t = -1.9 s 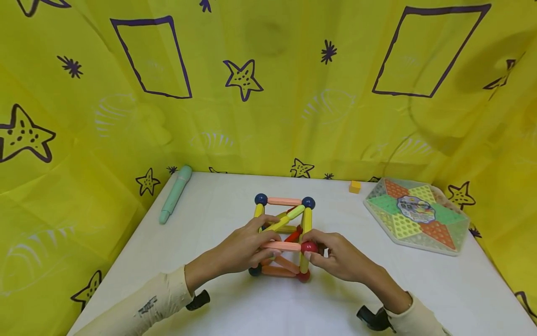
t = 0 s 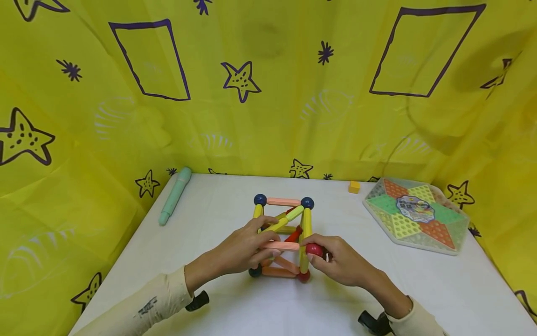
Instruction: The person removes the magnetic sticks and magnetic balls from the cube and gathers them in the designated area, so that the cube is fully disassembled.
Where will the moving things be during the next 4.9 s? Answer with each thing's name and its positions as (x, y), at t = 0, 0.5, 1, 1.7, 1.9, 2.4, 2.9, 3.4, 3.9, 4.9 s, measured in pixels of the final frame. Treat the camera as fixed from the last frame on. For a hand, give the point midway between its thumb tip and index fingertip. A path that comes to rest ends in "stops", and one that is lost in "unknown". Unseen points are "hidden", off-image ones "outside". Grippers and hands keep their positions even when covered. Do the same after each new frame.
magnetic stick-and-ball cube: (281, 238) (281, 238) (281, 239) (281, 238) (281, 239) (281, 238) (280, 238) (280, 239) (281, 239) (264, 236)
red magnetic ball: (314, 250) (325, 245) (332, 231) (319, 219) (318, 218) stops
long yellow magnetic stick: (304, 261) (304, 261) (304, 261) (304, 261) (304, 261) (304, 261) (304, 261) (304, 261) (304, 261) (288, 256)
left hand: (284, 253) (284, 250) (284, 251) (284, 251) (284, 251) (283, 252) (283, 248) (268, 215) (275, 201) (259, 201)
right hand: (309, 253) (322, 247) (332, 233) (320, 222) (319, 222) (320, 223) (328, 230) (327, 245) (315, 265) (288, 269)

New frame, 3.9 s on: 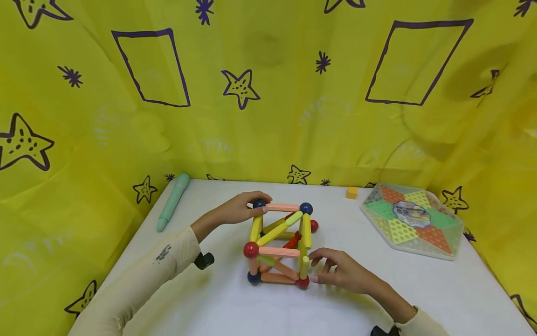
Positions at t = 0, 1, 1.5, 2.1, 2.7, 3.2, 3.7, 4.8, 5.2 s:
magnetic stick-and-ball cube: (280, 244) (263, 241) (255, 236) stops
long yellow magnetic stick: (304, 267) (288, 261) (285, 255) (302, 253) (305, 285) (293, 288) stops
long yellow magnetic stick: (307, 231) (307, 231) (307, 231) (307, 231) (307, 231) (307, 231) (307, 231) (278, 220) (288, 213)
left hand: (274, 206) (258, 206) (251, 202) stops
right hand: (314, 270) (287, 274) (282, 266) (297, 262) (301, 279) (291, 283) (293, 283) (286, 209) (291, 209)

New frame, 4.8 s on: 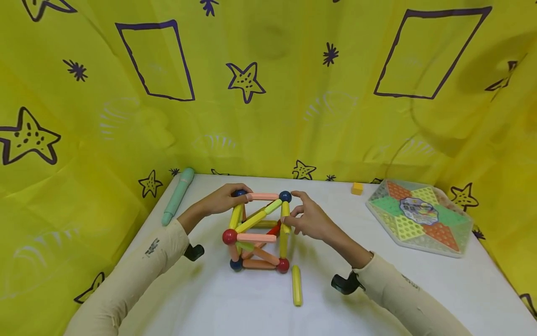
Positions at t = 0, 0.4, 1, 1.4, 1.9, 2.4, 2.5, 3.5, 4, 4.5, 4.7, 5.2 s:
long yellow magnetic stick: (285, 217) (295, 210) (299, 204) (299, 205) (303, 204) (308, 211) (311, 217) (314, 282) (310, 284) (305, 284) stops
right hand: (291, 205) (296, 206) (295, 203) (294, 204) (298, 204) (304, 209) (308, 218) (313, 276) (308, 276) stops

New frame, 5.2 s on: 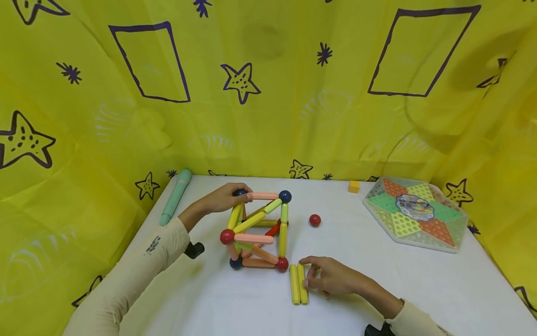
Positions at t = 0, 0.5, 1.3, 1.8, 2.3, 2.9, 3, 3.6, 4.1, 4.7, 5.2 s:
long pink magnetic stick: (253, 238) (253, 238) (250, 238) (246, 238) (246, 237) (281, 239) (294, 241) (325, 276) (314, 284) (309, 285) (307, 284)
right hand: (304, 275) (298, 247) (246, 242) (241, 243) (240, 242) (275, 237) (287, 237) (319, 270) (313, 274) (309, 283) (307, 287)

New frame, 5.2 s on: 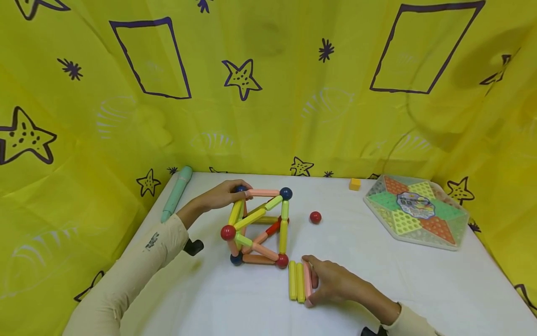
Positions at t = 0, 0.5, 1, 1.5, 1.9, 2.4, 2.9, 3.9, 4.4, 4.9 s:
short light green magnetic stick: (274, 203) (274, 203) (274, 203) (274, 203) (274, 202) (273, 199) (274, 197) (280, 196) (286, 196) (318, 232)
right hand: (308, 284) (306, 282) (308, 249) (287, 200) (280, 198) (279, 199) (278, 199) (283, 200) (287, 199) (316, 231)

